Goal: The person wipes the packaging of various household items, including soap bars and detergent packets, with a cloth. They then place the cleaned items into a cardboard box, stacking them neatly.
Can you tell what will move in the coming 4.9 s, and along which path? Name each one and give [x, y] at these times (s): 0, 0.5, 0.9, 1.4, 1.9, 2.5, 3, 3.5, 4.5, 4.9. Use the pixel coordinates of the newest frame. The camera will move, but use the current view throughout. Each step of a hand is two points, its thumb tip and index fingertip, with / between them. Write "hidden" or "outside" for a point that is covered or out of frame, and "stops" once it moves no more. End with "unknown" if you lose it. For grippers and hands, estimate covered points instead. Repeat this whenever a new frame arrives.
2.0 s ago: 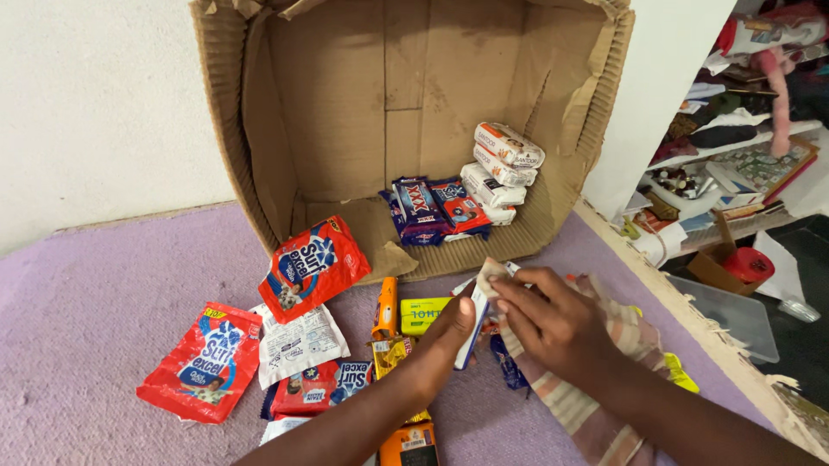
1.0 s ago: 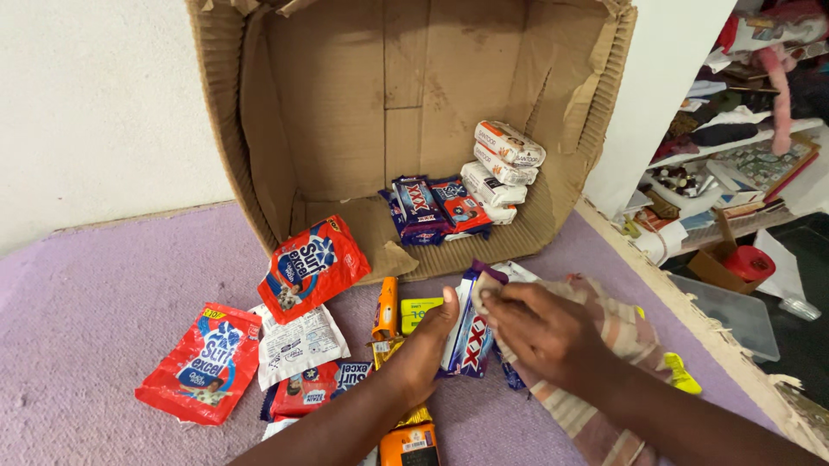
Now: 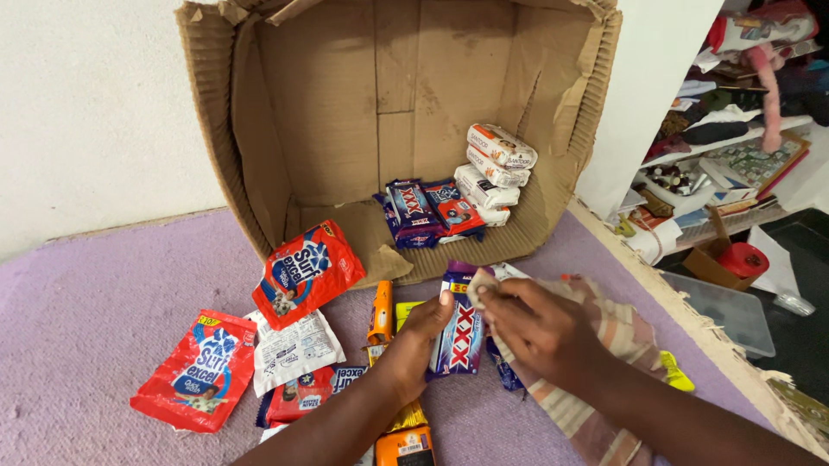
purple XXX detergent bar: [461, 324] [450, 312] [448, 307] [461, 321] [451, 318] [448, 320] [451, 321] [450, 329] [453, 326] [443, 320]
striped beige and pink cloth: [598, 362] [584, 346] [594, 350] [592, 380] [599, 353] [596, 348] [602, 357] [584, 344] stops
left hand: [446, 292]/[476, 301] [425, 282]/[465, 284] [421, 282]/[453, 281] [439, 290]/[468, 292] [424, 284]/[454, 301] [429, 284]/[447, 281] [431, 286]/[448, 278] [426, 286]/[454, 290] [418, 289]/[469, 315] [405, 278]/[462, 294]
right hand: [492, 320]/[483, 297] [478, 376]/[454, 359] [491, 356]/[472, 338] [505, 309]/[498, 289] [493, 346]/[485, 325] [486, 361]/[477, 339] [491, 341]/[487, 322] [485, 393]/[473, 382] [479, 382]/[460, 361] [480, 378]/[462, 353]

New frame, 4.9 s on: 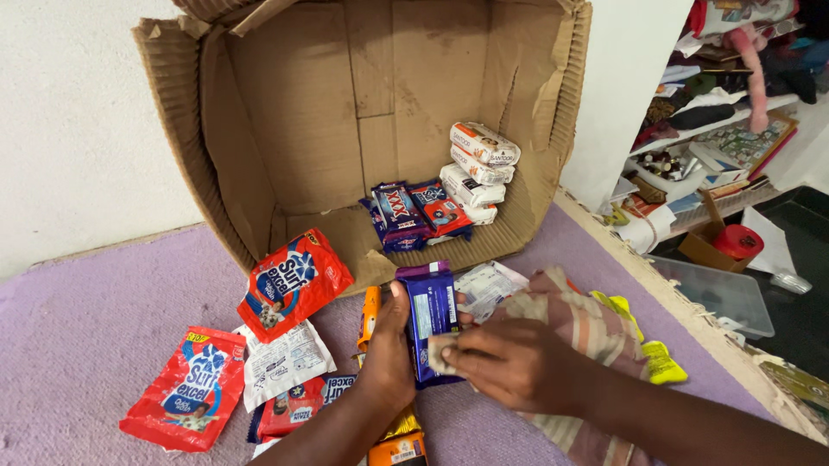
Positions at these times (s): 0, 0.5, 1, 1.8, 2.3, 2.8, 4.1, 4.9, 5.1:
purple XXX detergent bar: [431, 324] [443, 336] [449, 339] [428, 319] [448, 340] [433, 324] [458, 289] [424, 246] [431, 230]
striped beige and pink cloth: [576, 343] [586, 347] [576, 338] [579, 345] [590, 365] [578, 352] [580, 335] stops
left hand: [390, 284]/[449, 297] [416, 290]/[451, 292] [425, 292]/[461, 299] [384, 284]/[443, 284] [424, 293]/[459, 295] [392, 286]/[443, 291] [470, 328]/[443, 271] [429, 282]/[408, 235] [436, 254]/[415, 216]
right hand: [470, 381]/[450, 357] [473, 334]/[466, 314] [469, 371]/[456, 349] [471, 386]/[454, 366] [477, 325]/[471, 304] [471, 398]/[444, 386] [477, 310]/[479, 277] [484, 325]/[470, 271] [482, 323]/[468, 277]

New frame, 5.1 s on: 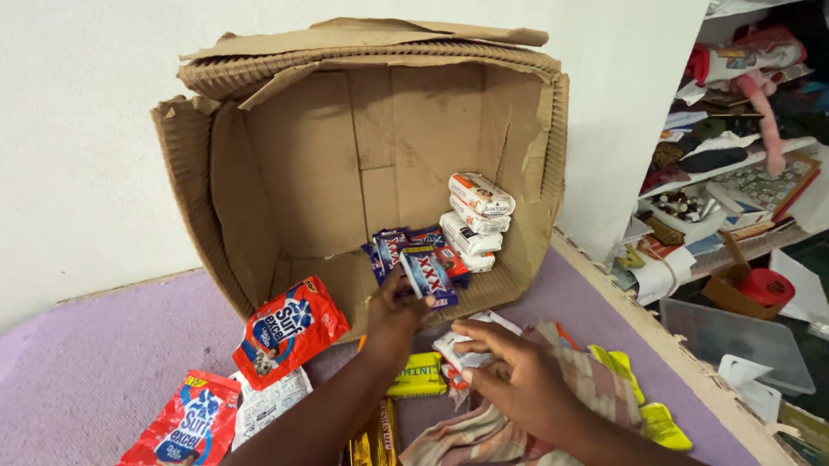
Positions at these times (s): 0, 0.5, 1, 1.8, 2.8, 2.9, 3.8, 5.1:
purple XXX detergent bar: [429, 277] [434, 251] stops
left hand: [432, 301]/[413, 263] [427, 269]/[419, 267] [437, 268]/[423, 265] [415, 294]/[376, 236] [401, 302]/[382, 251] [400, 301]/[384, 250] [412, 306]/[405, 257] [419, 301]/[411, 257]
right hand: [471, 375]/[458, 327] [470, 385]/[450, 350] [457, 394]/[444, 368] [461, 396]/[446, 372] [459, 398]/[446, 379] [459, 399]/[446, 380] [473, 303]/[452, 270] [470, 285]/[457, 271]

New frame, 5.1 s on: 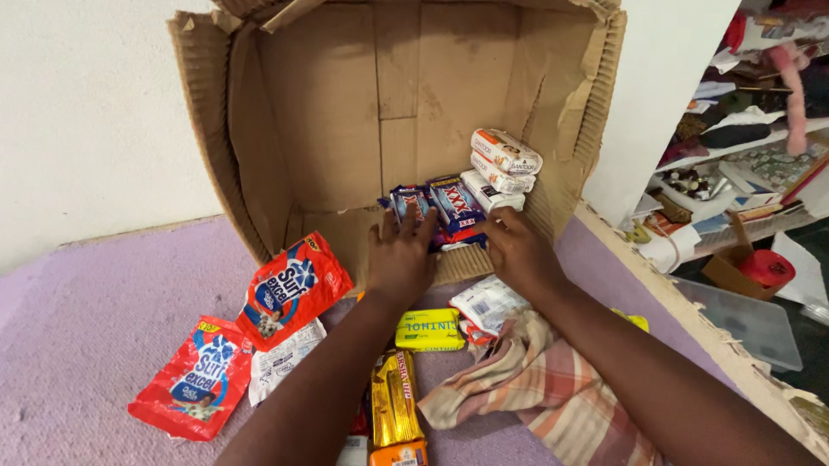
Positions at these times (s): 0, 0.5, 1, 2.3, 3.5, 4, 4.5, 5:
striped beige and pink cloth: [544, 386] [544, 386] [544, 386] [544, 386] [590, 400] [586, 356] [604, 386] [611, 387]
red Surf Excel sachet with white back: [490, 303] [490, 303] [490, 303] [490, 303] [507, 275] [486, 294] stops
left hand: [436, 258]/[431, 212] [429, 253]/[426, 218] [425, 257]/[423, 216] [411, 252]/[421, 198] [484, 293]/[490, 284] [445, 260]/[473, 252] [467, 282]/[504, 281] [449, 278]/[504, 274]
right hand: [492, 244]/[479, 228] [491, 260]/[467, 241] [490, 262]/[469, 243] [502, 371]/[470, 340] [550, 425]/[519, 406] [580, 283]/[582, 250] [522, 315]/[509, 282] [524, 314]/[510, 278]

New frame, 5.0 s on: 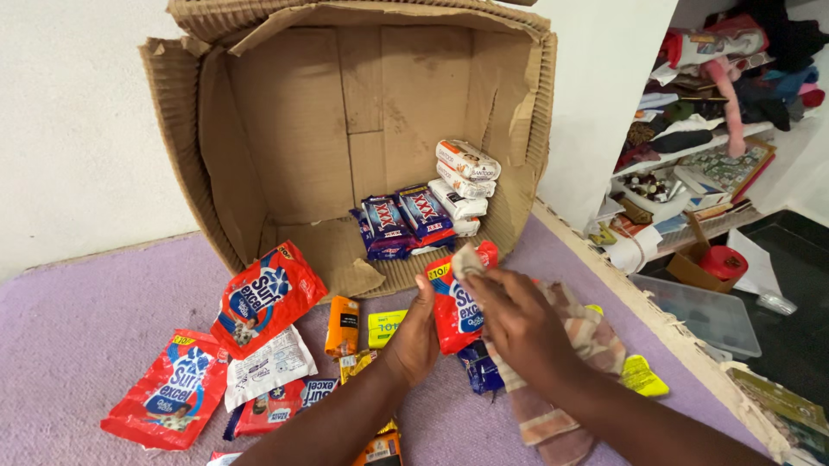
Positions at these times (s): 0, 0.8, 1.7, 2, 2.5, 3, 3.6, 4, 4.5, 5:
striped beige and pink cloth: [563, 369] [557, 358] [565, 370] [563, 370] [568, 345] [561, 376] [563, 344] [570, 375] [565, 375] [575, 352]
red Surf Excel sachet with white back: [461, 298] [464, 292] [467, 305] [464, 303] [463, 294] [465, 301] [454, 292] [441, 283] stops
left hand: [416, 278]/[468, 274] [410, 273]/[466, 296] [430, 277]/[481, 282] [421, 273]/[475, 277] [416, 273]/[470, 281] [416, 273]/[473, 274] [435, 282]/[463, 289] [409, 267]/[446, 264] [412, 271]/[442, 260] [417, 272]/[450, 269]
right hand: [485, 307]/[470, 274] [474, 345]/[441, 321] [507, 306]/[484, 266] [513, 302]/[496, 262] [486, 352]/[465, 344] [520, 298]/[500, 283] [493, 361]/[465, 356] [511, 313]/[489, 305] [508, 312]/[483, 292] [492, 343]/[464, 328]

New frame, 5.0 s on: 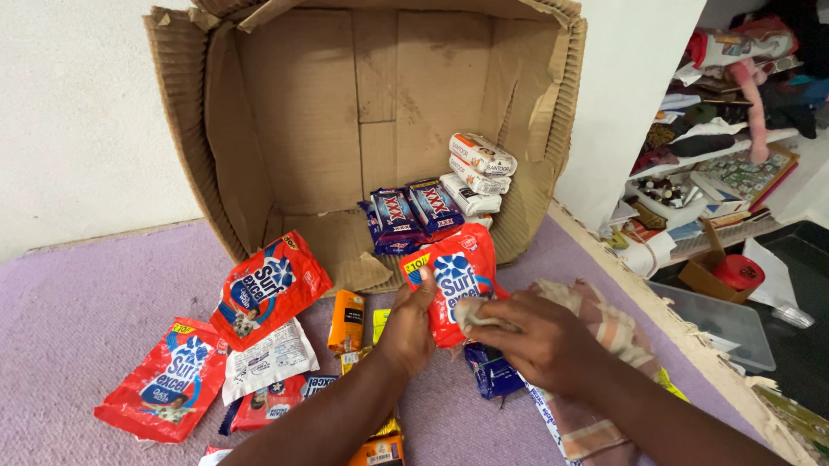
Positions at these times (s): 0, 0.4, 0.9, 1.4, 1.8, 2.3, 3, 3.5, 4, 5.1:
striped beige and pink cloth: [593, 356] [572, 381] [590, 354] [571, 372] [578, 388] [575, 385] [589, 361] [593, 364] [589, 371] [596, 374]
red Surf Excel sachet with white back: [453, 283] [474, 300] [478, 294] [474, 298] [467, 303] [499, 259] [484, 275] [490, 290] [495, 297] [498, 305]
left hand: [426, 268]/[460, 266] [444, 274]/[481, 275] [429, 270]/[488, 299] [423, 268]/[477, 269] [410, 266]/[458, 267] [420, 263]/[439, 244] [437, 277]/[485, 271] [445, 281]/[497, 282] [451, 283]/[505, 282] [461, 293]/[502, 301]
right hand: [501, 344]/[473, 327] [529, 292]/[511, 267] [491, 339]/[462, 318] [538, 273]/[536, 246] [510, 320]/[499, 284] [524, 293]/[516, 269] [496, 324]/[480, 296] [498, 311]/[490, 279] [510, 302]/[491, 272] [511, 313]/[494, 286]

